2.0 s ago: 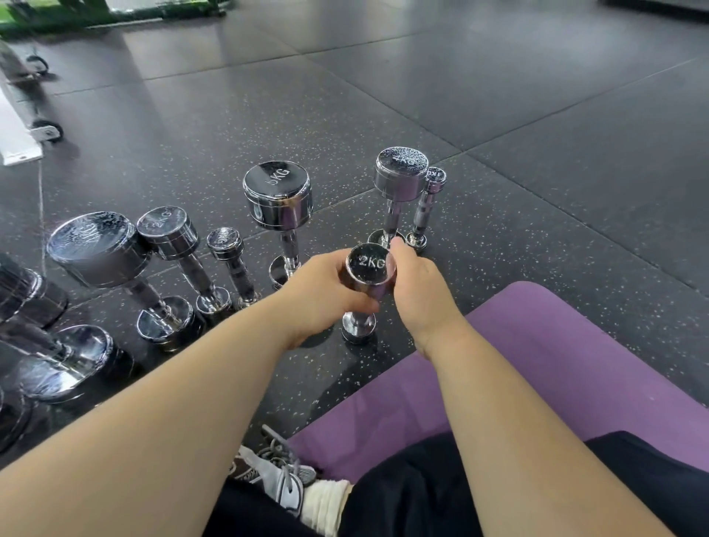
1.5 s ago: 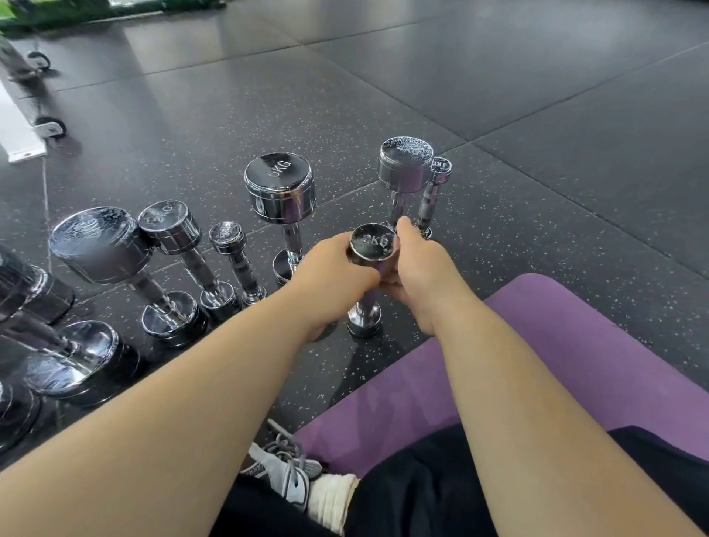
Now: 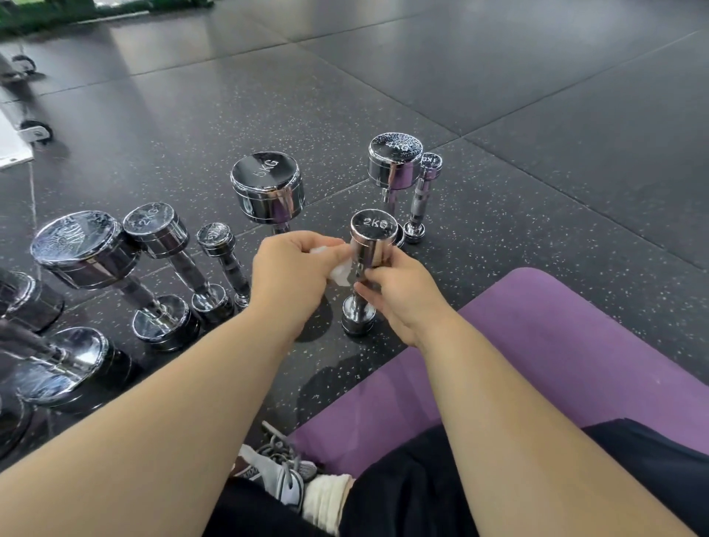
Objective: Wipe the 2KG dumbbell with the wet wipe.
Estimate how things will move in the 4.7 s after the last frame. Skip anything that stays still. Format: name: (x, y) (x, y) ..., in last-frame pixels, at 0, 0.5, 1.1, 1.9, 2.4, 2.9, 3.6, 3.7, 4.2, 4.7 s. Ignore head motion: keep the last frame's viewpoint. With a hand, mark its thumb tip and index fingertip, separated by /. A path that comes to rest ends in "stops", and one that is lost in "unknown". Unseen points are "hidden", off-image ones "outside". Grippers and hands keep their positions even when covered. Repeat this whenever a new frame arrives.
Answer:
white wet wipe: (338, 266) (352, 259) (367, 250) (361, 271) (344, 246) (335, 254) (335, 228) (338, 244) (354, 266) (380, 223)
left hand: (351, 242)/(349, 245) (355, 264)/(355, 250) (348, 219)/(361, 202) (366, 247)/(367, 222) (334, 254)/(354, 245) (337, 250)/(347, 239) (338, 232)/(352, 241) (340, 238)/(350, 244) (356, 285)/(352, 274) (352, 228)/(364, 237)
right hand: (364, 274)/(349, 249) (359, 252)/(356, 260) (388, 239)/(385, 223) (368, 280)/(365, 264) (366, 274)/(358, 259) (365, 219)/(358, 242) (366, 227)/(353, 245) (362, 242)/(356, 246) (360, 280)/(356, 267) (379, 226)/(366, 224)

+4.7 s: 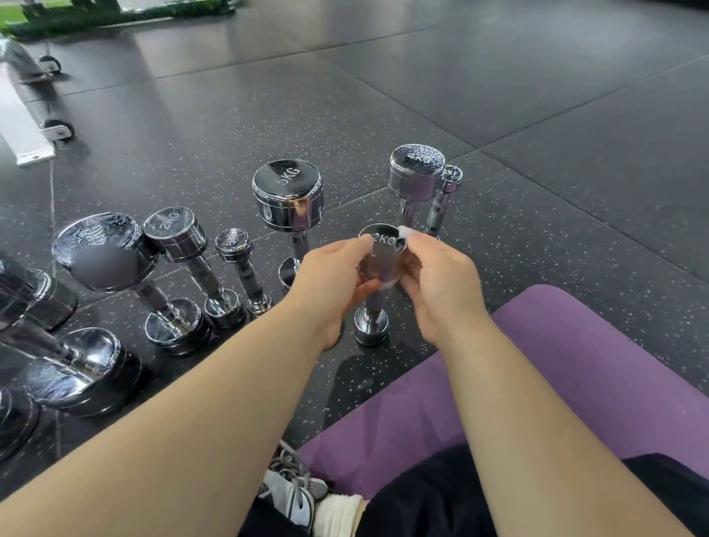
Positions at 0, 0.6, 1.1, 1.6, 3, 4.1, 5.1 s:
chrome 2KG dumbbell: (377, 285) (376, 284) (378, 290) (394, 286) (374, 333) (367, 338) (384, 342)
white wet wipe: (401, 235) (395, 260) (389, 284) (392, 297) (378, 353) (379, 326) (403, 351)
left hand: (374, 240)/(386, 249) (364, 239)/(356, 228) (362, 233)/(381, 239) (374, 240)/(403, 233) (365, 342)/(354, 344) (382, 330)/(368, 343) (404, 338)/(390, 338)
right hand: (399, 238)/(386, 236) (395, 238)/(370, 244) (398, 267)/(394, 253) (406, 242)/(397, 219) (389, 334)/(392, 324) (392, 309)/(398, 313) (404, 309)/(413, 330)

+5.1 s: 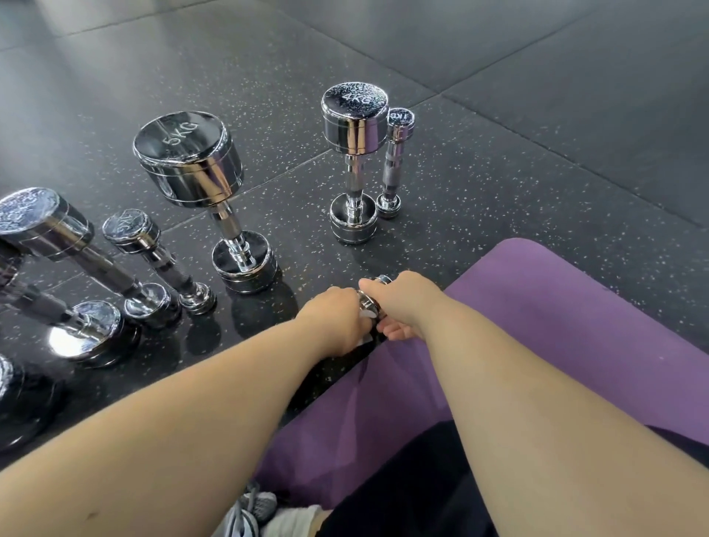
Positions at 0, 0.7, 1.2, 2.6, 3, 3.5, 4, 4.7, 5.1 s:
chrome 2KG dumbbell: (343, 323) (337, 322) (338, 323) (322, 339) (325, 336) (325, 349) (312, 268) (290, 292) (293, 285)
white wet wipe: (367, 330) (349, 317) (361, 333) (306, 377) (340, 344) (281, 383) (284, 200) (292, 234) (240, 222)
left hand: (366, 315)/(351, 317) (353, 294)/(341, 320) (361, 315)/(339, 315) (308, 361)/(302, 334) (349, 335)/(332, 310) (293, 392)/(266, 378) (285, 195)/(291, 178) (289, 217)/(282, 258) (239, 226)/(267, 257)
right hand: (362, 283)/(375, 305) (354, 275)/(369, 300) (354, 275)/(368, 301) (350, 276)/(368, 306) (342, 276)/(370, 299) (323, 353)/(300, 347) (297, 266)/(294, 271) (283, 311)/(272, 284) (286, 291)/(281, 267)

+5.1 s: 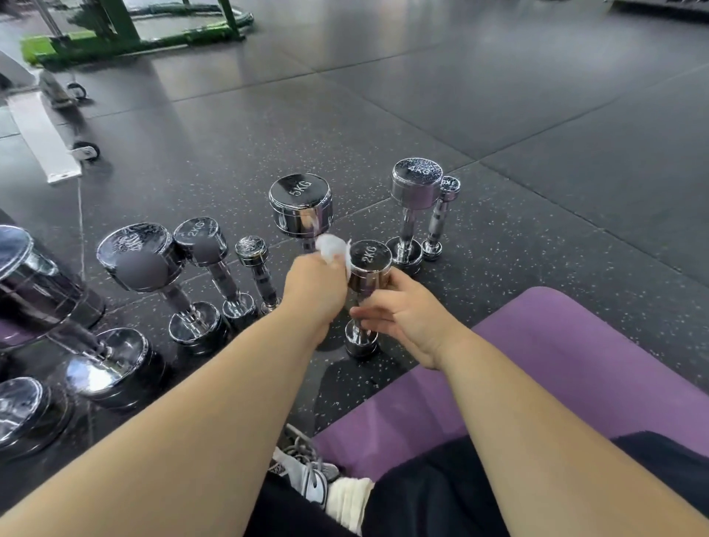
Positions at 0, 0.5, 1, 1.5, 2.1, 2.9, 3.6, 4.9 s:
chrome 2KG dumbbell: (364, 299) (363, 302) (362, 303) (368, 301) (362, 304) (363, 298) (370, 297) (381, 298)
white wet wipe: (333, 250) (388, 240) (389, 252) (376, 259) (374, 242) (383, 243) (397, 259) (416, 264)
left hand: (333, 253)/(349, 277) (381, 250)/(380, 238) (389, 255)/(391, 246) (367, 248)/(375, 211) (326, 243)/(336, 225) (382, 290)/(369, 244) (397, 273)/(384, 239) (407, 266)/(399, 235)
right hand: (360, 303)/(358, 285) (361, 292)/(359, 283) (361, 292)/(354, 275) (363, 297)/(365, 277) (377, 253)/(373, 258) (390, 257)/(369, 229) (393, 264)/(381, 278) (403, 274)/(402, 271)

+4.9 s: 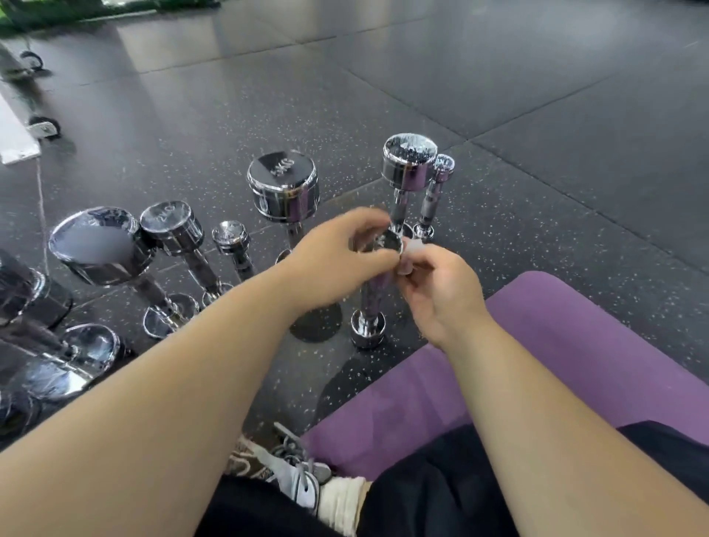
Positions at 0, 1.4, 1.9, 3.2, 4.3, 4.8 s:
chrome 2KG dumbbell: (373, 288) (374, 272) (379, 267) (381, 262) (389, 268) (377, 269)
white wet wipe: (411, 250) (388, 258) (397, 265) (385, 211) (403, 222) (402, 225)
left hand: (402, 253)/(392, 218) (377, 217)/(378, 198) (394, 246)/(382, 227) (379, 207)/(388, 207) (389, 239)/(409, 186) (389, 254)/(370, 199)
right hand: (397, 261)/(396, 259) (387, 250)/(386, 237) (400, 274)/(398, 263) (393, 216)/(385, 228) (405, 207)/(390, 207) (391, 251)/(372, 240)

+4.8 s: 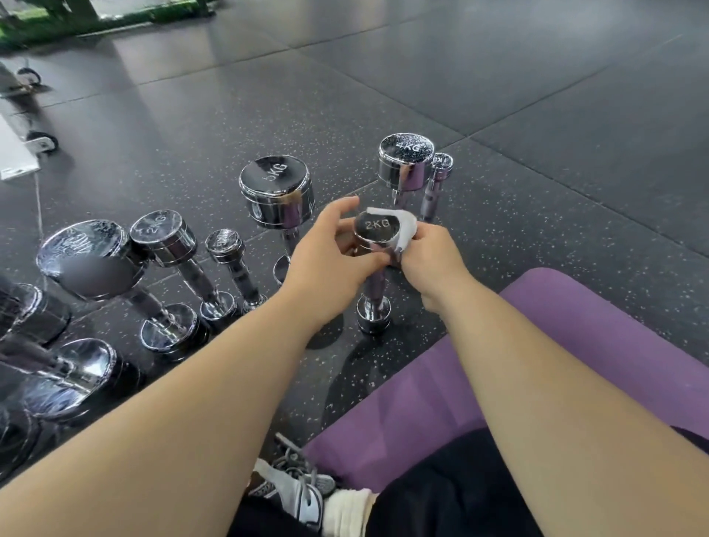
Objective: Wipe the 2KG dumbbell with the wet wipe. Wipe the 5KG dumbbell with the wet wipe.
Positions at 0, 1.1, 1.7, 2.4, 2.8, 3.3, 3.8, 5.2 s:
chrome 2KG dumbbell: (376, 273) (373, 271) (381, 267) (375, 274) (376, 271) (367, 247) (342, 221) (345, 216)
white wet wipe: (400, 227) (399, 282) (376, 285) (372, 287) (362, 304) (345, 265) (310, 268) (376, 283)
chrome 5KG dumbbell: (287, 226) (287, 226) (287, 226) (287, 226) (287, 226) (287, 226) (287, 226) (366, 333)
left hand: (387, 258)/(366, 202) (392, 298)/(376, 289) (370, 290)/(381, 293) (384, 296)/(381, 296) (367, 305)/(378, 302) (327, 266)/(336, 267) (297, 269)/(311, 265) (346, 255)/(368, 288)
right hand: (390, 255)/(370, 244) (385, 309)/(385, 298) (387, 294)/(367, 281) (386, 285)/(375, 256) (355, 305)/(356, 285) (339, 231)/(356, 215) (328, 217)/(341, 198) (380, 246)/(367, 295)

